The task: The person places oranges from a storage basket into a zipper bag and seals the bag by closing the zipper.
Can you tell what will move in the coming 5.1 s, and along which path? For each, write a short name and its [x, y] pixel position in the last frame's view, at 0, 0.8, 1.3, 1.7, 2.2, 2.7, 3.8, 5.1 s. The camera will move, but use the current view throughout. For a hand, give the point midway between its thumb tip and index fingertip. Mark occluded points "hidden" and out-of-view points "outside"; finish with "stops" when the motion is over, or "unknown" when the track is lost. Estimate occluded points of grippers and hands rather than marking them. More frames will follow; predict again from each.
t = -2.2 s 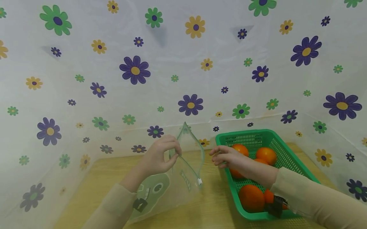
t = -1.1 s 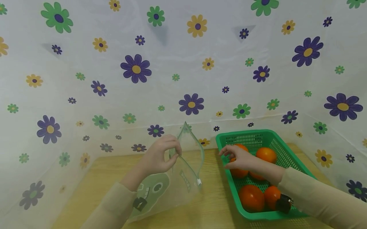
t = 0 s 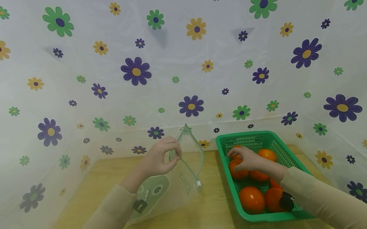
right hand: [223, 162] [227, 165] [226, 166] [226, 167] [226, 168] [225, 169] [226, 169] [225, 166]

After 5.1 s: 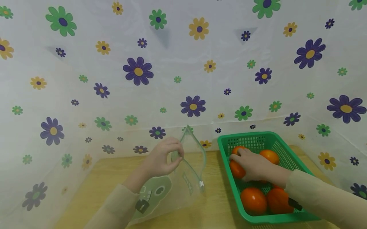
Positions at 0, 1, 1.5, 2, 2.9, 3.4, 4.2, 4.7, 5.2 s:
orange: [238, 168] [237, 161] [235, 161] [229, 156] [220, 150] [214, 148] [206, 152] [206, 153] [206, 155]
right hand: [226, 166] [224, 160] [222, 159] [217, 155] [208, 150] [203, 148] [195, 152] stops

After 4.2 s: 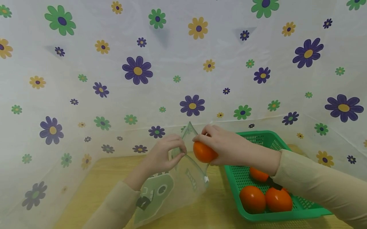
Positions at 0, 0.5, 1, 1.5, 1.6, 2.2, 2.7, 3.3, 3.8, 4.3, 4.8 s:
orange: [205, 151] [205, 152] [205, 154] [170, 185] stops
left hand: [180, 151] [179, 151] [179, 150] [179, 149] [179, 149] [175, 147] stops
right hand: [194, 151] [195, 151] [195, 152] [195, 152] [195, 151] [197, 150] [204, 150] [210, 147] [215, 146] [219, 145] [221, 144]

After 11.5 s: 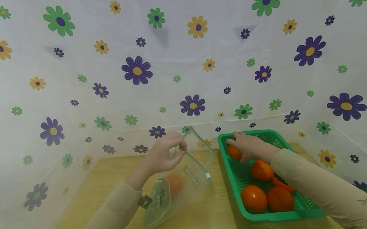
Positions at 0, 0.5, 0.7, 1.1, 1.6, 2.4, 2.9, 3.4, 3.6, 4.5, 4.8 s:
orange: [236, 151] [234, 152] [234, 152] [232, 151] [229, 149] [226, 146] [222, 145] [218, 145] [217, 145] [212, 149] [210, 150]
right hand: [225, 151] [224, 152] [223, 151] [222, 150] [218, 149] [215, 146] [211, 147] [208, 147] [206, 149] [201, 152] [200, 153]

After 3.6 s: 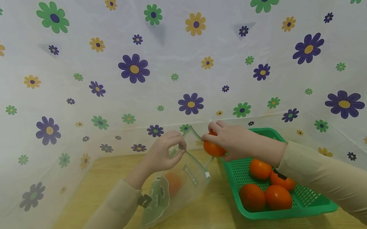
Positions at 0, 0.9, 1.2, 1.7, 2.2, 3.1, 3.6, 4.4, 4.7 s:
orange: [214, 145] [209, 149] [208, 150] [207, 152] [208, 154] [182, 185] stops
right hand: [205, 147] [199, 151] [198, 152] [198, 154] [197, 155] [201, 152] [205, 150] [213, 150] [215, 150]

